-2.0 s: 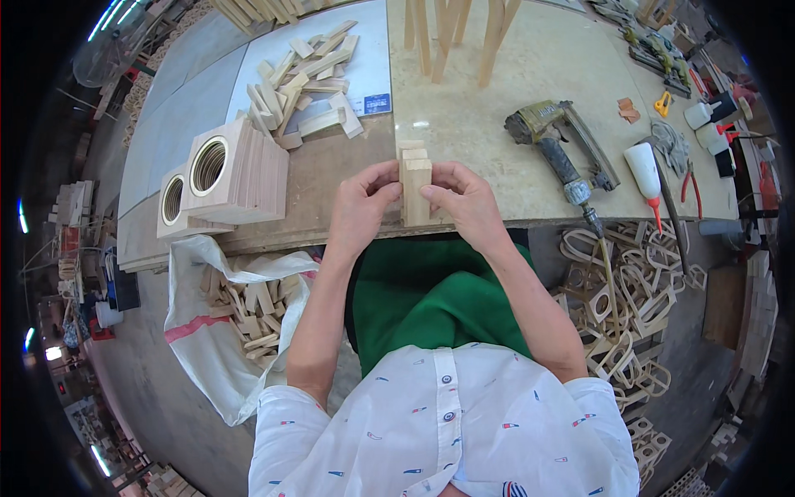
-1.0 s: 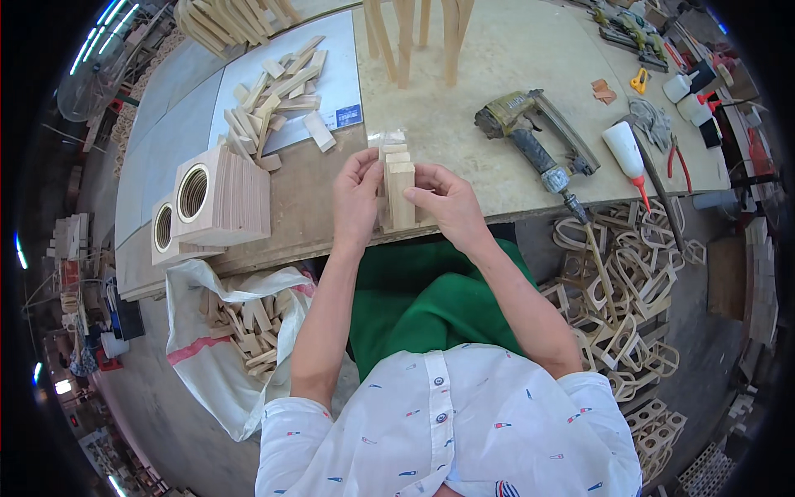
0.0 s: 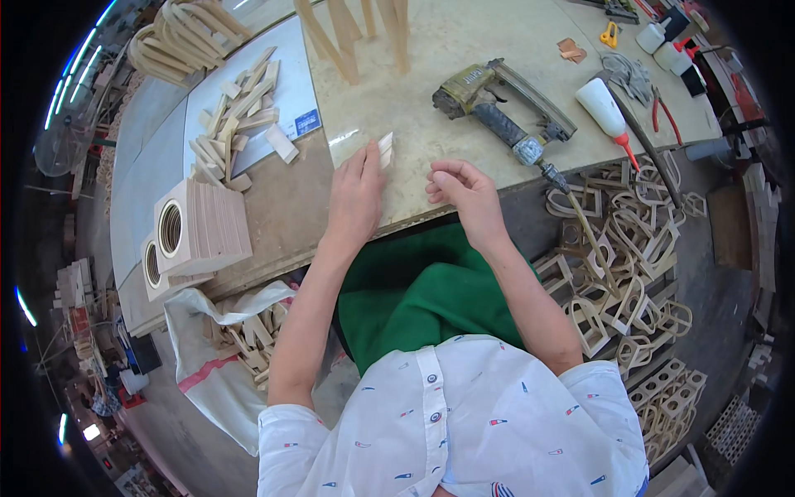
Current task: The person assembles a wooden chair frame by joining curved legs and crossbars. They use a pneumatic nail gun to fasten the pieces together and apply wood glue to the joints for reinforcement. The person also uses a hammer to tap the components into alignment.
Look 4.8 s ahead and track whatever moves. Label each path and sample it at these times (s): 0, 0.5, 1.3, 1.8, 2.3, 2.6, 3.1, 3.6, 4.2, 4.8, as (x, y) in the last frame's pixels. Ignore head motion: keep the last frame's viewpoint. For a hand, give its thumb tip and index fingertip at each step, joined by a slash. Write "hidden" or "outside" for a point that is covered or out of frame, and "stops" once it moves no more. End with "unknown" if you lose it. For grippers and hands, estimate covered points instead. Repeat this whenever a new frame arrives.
bundle of short wooden slats: (383, 154) (420, 177) (401, 233) (443, 199) (421, 216) (422, 217) (416, 221) (415, 217) (416, 211) (415, 210)
white glue bottle with red nozzle: (604, 113) (604, 113) (595, 107) (616, 80) (541, 83) (544, 87) (548, 96) (566, 114) (567, 115) (569, 132)
left hand: (378, 179)/(373, 143) (419, 195)/(408, 154) (405, 250)/(398, 221) (447, 223)/(434, 184) (424, 240)/(414, 195) (426, 241)/(417, 197) (417, 240)/(414, 198) (416, 237)/(410, 197) (421, 237)/(409, 192) (421, 232)/(410, 194)
right hand: (438, 171)/(432, 164) (429, 188)/(422, 161) (580, 109)/(588, 92) (646, 84)/(624, 51) (562, 90)/(544, 42) (560, 99)/(545, 45) (559, 112)/(552, 51) (570, 133)/(578, 64) (578, 131)/(582, 69) (583, 153)/(590, 81)

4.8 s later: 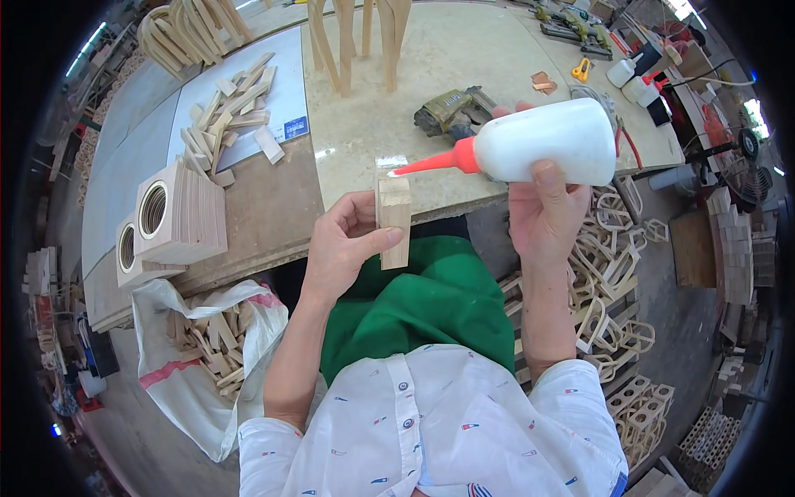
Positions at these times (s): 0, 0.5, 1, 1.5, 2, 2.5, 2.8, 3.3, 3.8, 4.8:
bundle of short wooden slats: (394, 214) (395, 218) (394, 215) (389, 214) (394, 208) (389, 210) (375, 189) (367, 145) (372, 147) (373, 149)
white glue bottle with red nozzle: (534, 145) (524, 148) (536, 158) (532, 165) (530, 169) (528, 172) (544, 166) (524, 149) (508, 155) (515, 153)
left hand: (399, 232)/(389, 200) (400, 237)/(391, 202) (401, 234)/(391, 201) (395, 233)/(385, 199) (401, 225)/(388, 196) (395, 224)/(385, 196) (379, 196)/(369, 176) (357, 127)/(371, 142) (360, 128)/(377, 143) (362, 131)/(372, 146)
right hand: (545, 156)/(554, 103) (528, 165)/(537, 108) (541, 175)/(549, 118) (530, 184)/(548, 123) (530, 193)/(547, 124) (526, 194)/(543, 129) (546, 184)/(565, 127) (508, 169)/(548, 100) (477, 180)/(523, 107) (511, 168)/(524, 132)

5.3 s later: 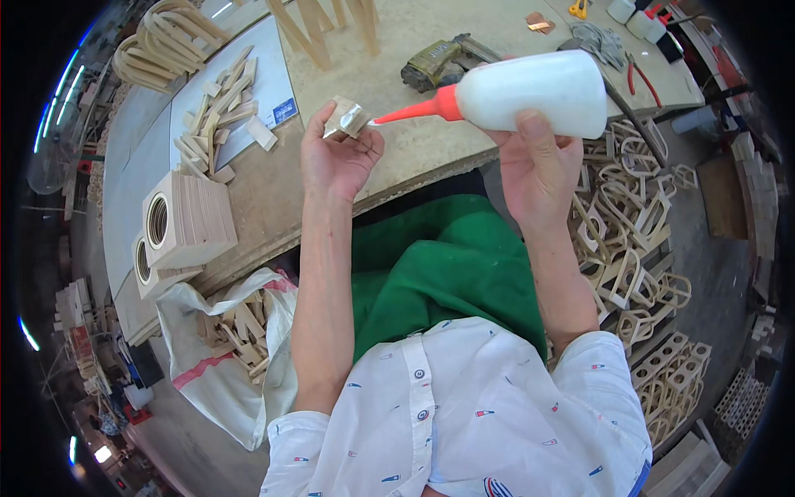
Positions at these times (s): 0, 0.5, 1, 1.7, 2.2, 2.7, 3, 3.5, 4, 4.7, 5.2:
bundle of short wooden slats: (345, 119) (356, 120) (361, 120) (356, 121) (357, 125) (352, 123) (355, 123) (356, 124) (356, 125) (317, 161) (277, 199)
white glue bottle with red nozzle: (519, 96) (488, 105) (492, 92) (487, 103) (489, 98) (506, 101) (485, 108) (486, 103) (490, 99) (555, 92) (582, 85)
left hand: (328, 105)/(350, 114) (343, 102)/(365, 113) (339, 102)/(364, 112) (341, 106)/(362, 117) (340, 107)/(362, 118) (332, 109)/(354, 114) (336, 108)/(360, 113) (335, 110)/(360, 115) (337, 111)/(361, 115) (297, 151)/(311, 143) (270, 196)/(268, 192)
right hand: (521, 112)/(529, 64) (447, 146)/(476, 63) (452, 133)/(481, 53) (451, 141)/(485, 71) (456, 139)/(478, 64) (477, 140)/(502, 71) (451, 148)/(483, 75) (455, 140)/(480, 71) (461, 134)/(482, 70) (571, 100)/(569, 76) (571, 82)/(581, 66)

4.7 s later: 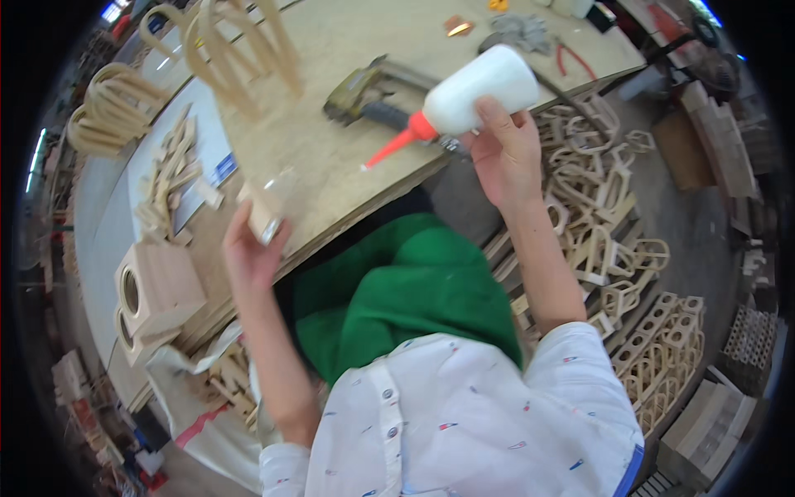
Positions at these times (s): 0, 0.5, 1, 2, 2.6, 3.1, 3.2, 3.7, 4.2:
bundle of short wooden slats: (260, 212) (234, 252) (234, 254) hidden (228, 252) stops
white glue bottle with red nozzle: (472, 96) (512, 77) (491, 64) (501, 74) stops
U-shaped curved wooden leg: (246, 52) (246, 52) (246, 52) (247, 39) outside (287, 114) (289, 109) (311, 87) (319, 99)
left hand: (241, 205)/(253, 195) (227, 250)/(226, 246) (232, 249)/(233, 242) (250, 70)/(231, 76) (144, 37)/(138, 47) (274, 165)/(263, 162) (272, 167)/(262, 162) (238, 207)/(216, 192) (234, 249)/(217, 253)
right hand: (485, 101)/(484, 75) (498, 77)/(507, 58) (457, 86)/(459, 59) (388, 175)/(377, 152) (380, 158)/(377, 150) (375, 160)/(373, 137) (366, 164)/(366, 142) (350, 153)/(355, 142) (350, 151)/(349, 136)

